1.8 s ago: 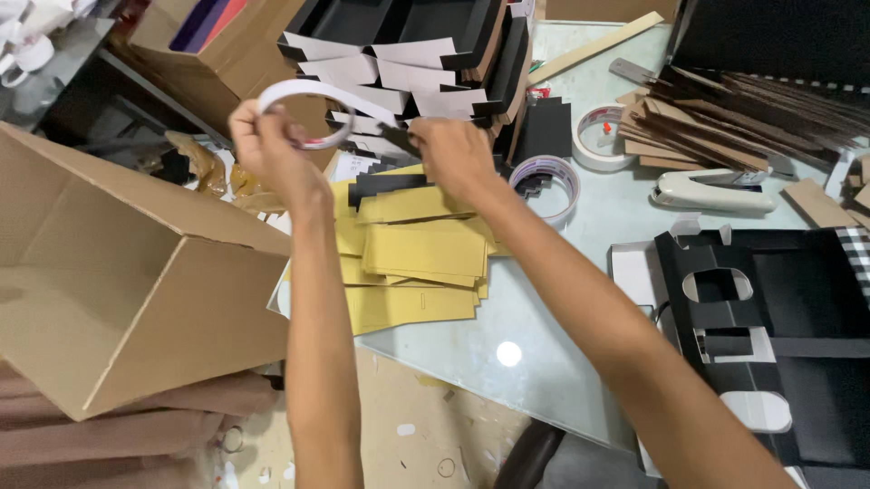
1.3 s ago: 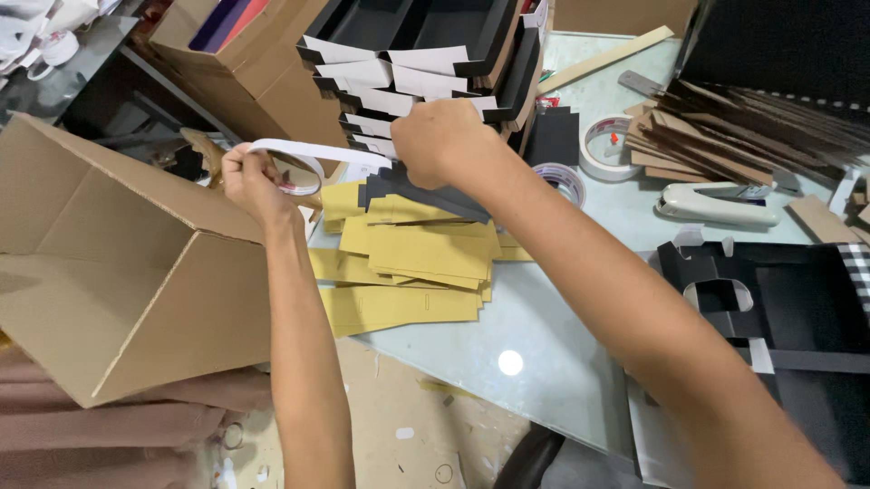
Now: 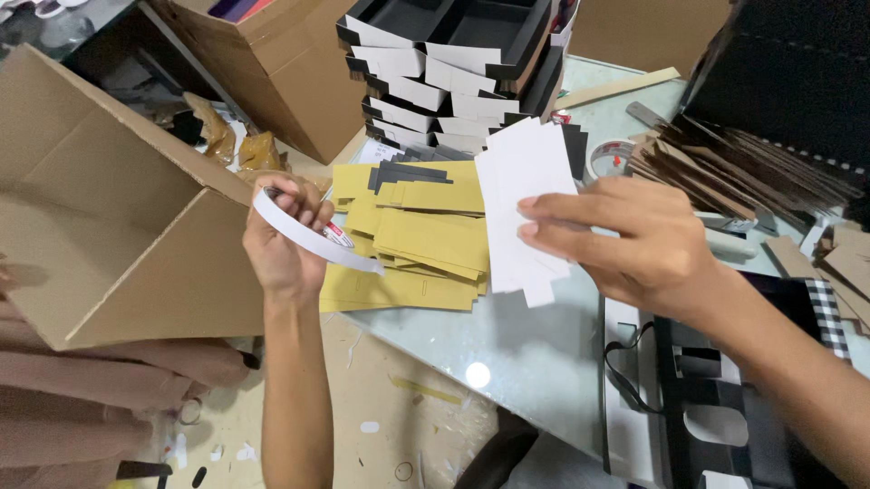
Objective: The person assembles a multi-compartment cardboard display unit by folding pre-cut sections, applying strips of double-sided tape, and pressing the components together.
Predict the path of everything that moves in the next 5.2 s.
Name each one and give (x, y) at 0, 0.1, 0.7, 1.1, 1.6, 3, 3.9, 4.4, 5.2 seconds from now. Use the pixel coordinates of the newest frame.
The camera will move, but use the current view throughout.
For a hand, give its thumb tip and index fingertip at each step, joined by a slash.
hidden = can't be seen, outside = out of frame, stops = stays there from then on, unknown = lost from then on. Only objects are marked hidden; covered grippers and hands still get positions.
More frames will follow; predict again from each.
white double-sided tape roll: (302, 227) (307, 232) (467, 453) (439, 456) outside outside outside outside outside
bunch of black tabbed cards with white backs: (527, 208) (540, 224) (577, 396) (542, 374) (538, 327) stops
left hand: (292, 198)/(292, 199) (296, 200)/(299, 199) (540, 412)/(535, 403) (484, 369)/(489, 384) (309, 455)/(293, 428) outside outside outside outside
right hand: (564, 238)/(526, 231) (584, 258)/(540, 254) (605, 408)/(596, 366) (784, 445)/(794, 428) (550, 377)/(546, 311) outside outside outside outside

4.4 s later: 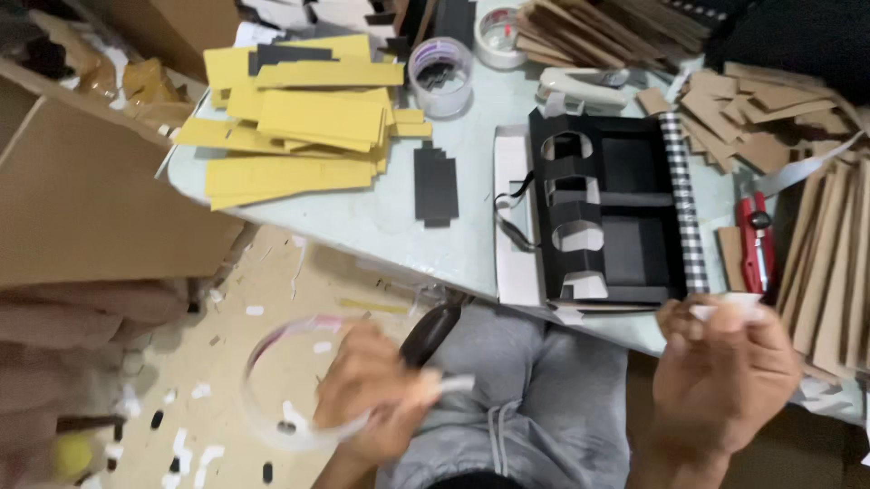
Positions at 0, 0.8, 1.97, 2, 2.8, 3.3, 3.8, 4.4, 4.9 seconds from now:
white double-sided tape roll: (310, 383) (369, 376) (403, 358) (403, 358) (413, 390) (414, 381) (409, 389) (397, 400) (342, 345)
left hand: (438, 392)/(430, 383) (479, 357)/(482, 357) (464, 334)/(433, 294) (465, 334)/(433, 294) (476, 338)/(466, 313) (479, 333)/(472, 302) (479, 347)/(472, 307) (473, 356)/(481, 320) (398, 296)/(414, 275)
right hand: (723, 315)/(709, 319) (491, 340)/(497, 360) (489, 349)/(473, 316) (487, 350)/(472, 315) (491, 341)/(493, 316) (497, 335)/(490, 315) (486, 355)/(490, 325) (488, 361)/(492, 370) (447, 366)/(429, 343)

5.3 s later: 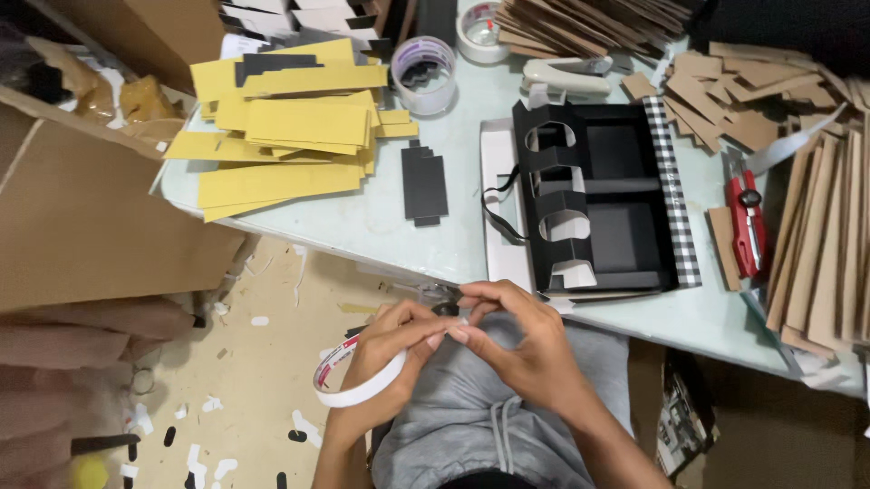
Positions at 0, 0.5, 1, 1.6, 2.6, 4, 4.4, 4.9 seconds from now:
white double-sided tape roll: (359, 371) (399, 354) (378, 342) (410, 336) (364, 200) (375, 188) (370, 194) (368, 206)
black compartment box with checkered edge: (591, 200) (591, 200) (589, 200) (553, 213) (557, 234) (526, 190) (519, 196) (517, 200)
left hand: (437, 335)/(460, 319) (463, 319)/(414, 248) (422, 297)/(427, 301) (450, 299)/(458, 307) (416, 202)/(413, 216) (418, 179)/(414, 181) (419, 183)/(417, 193) (413, 192)/(410, 200)
right hand: (452, 336)/(459, 290) (507, 322)/(512, 325) (668, 256)/(677, 222) (537, 331)/(549, 301) (467, 358)/(474, 301) (444, 207)/(439, 190) (456, 192)/(440, 190) (453, 193)/(439, 191)

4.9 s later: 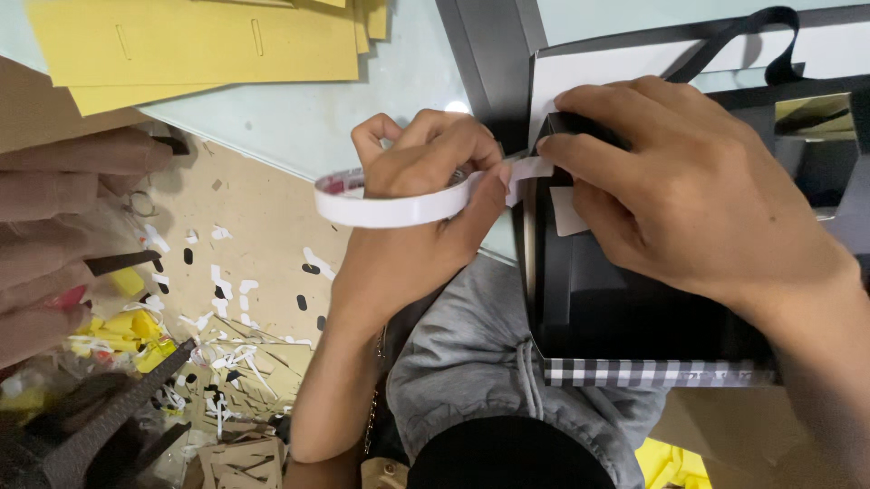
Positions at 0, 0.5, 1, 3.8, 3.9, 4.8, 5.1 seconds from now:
white double-sided tape roll: (401, 194) (405, 166) (414, 158) hidden (386, 155) (351, 138) (350, 161)
black compartment box with checkered edge: (727, 204) (706, 199) (689, 200) (656, 246) (661, 244) (667, 236) (671, 236)
left hand: (502, 170)/(494, 187) (496, 171)/(479, 178) (507, 166)/(491, 169) unknown
right hand: (587, 161)/(555, 151) (585, 160)/(549, 148) (576, 163)/(558, 160) (509, 257)/(527, 168) (510, 254)/(519, 158) (509, 248)/(520, 163) (502, 247)/(520, 159)

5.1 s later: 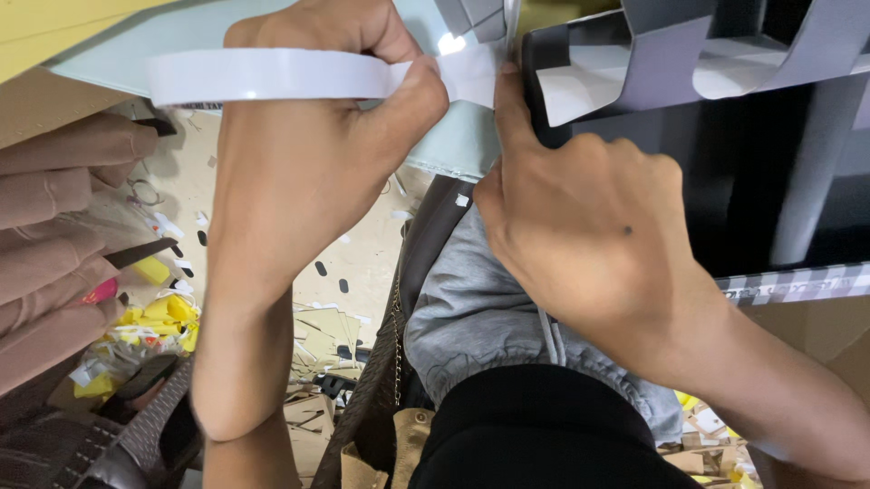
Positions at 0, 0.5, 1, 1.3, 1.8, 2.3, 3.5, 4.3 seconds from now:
white double-sided tape roll: (272, 79) (267, 91) (236, 95) (226, 105) (223, 122) (284, 163) (526, 393) (650, 393)
black compartment box with checkered edge: (714, 122) (720, 125) (707, 83) (701, 85) (693, 91) (685, 103) (789, 57) (775, 29)
left hand: (422, 73)/(393, 114) (414, 65)/(390, 104) (374, 48)/(377, 68) (366, 54)/(373, 68) (339, 75)/(367, 86) (370, 66)/(356, 99) (619, 369)/(609, 353) (807, 348)/(792, 324)
right hand: (497, 172)/(508, 56) (478, 184)/(493, 72) (437, 61)/outside (456, 60)/outside (423, 33)/(424, 77) (442, 53)/(435, 94) outside outside

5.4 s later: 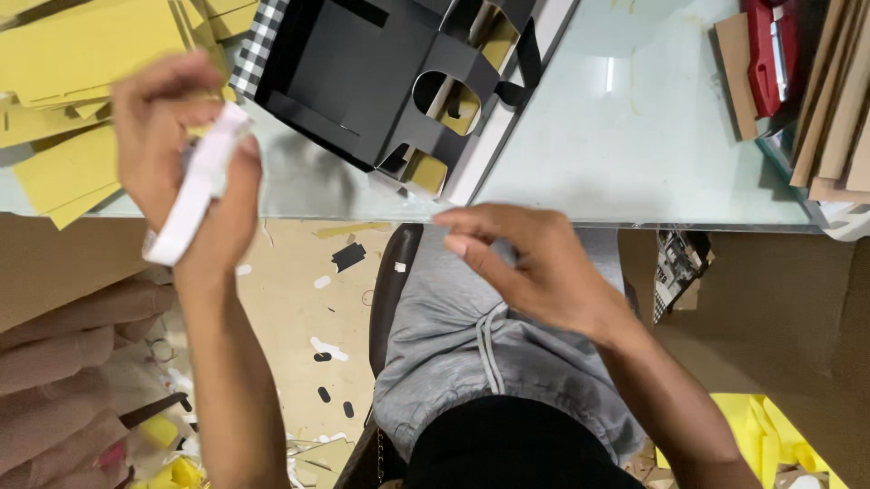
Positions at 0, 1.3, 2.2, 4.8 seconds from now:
white double-sided tape roll: (188, 204) (349, 297) (244, 244) (309, 179)
black compartment box with checkered edge: (401, 75) (409, 90) (473, 105) (408, 138)
left hand: (260, 140)/(258, 126) (396, 244)/(404, 249) (295, 182)/(293, 192) (344, 153)/(357, 162)
right hand: (452, 256)/(431, 219) (444, 31)/(517, 52) (349, 176)/(326, 143) (367, 190)/(334, 139)

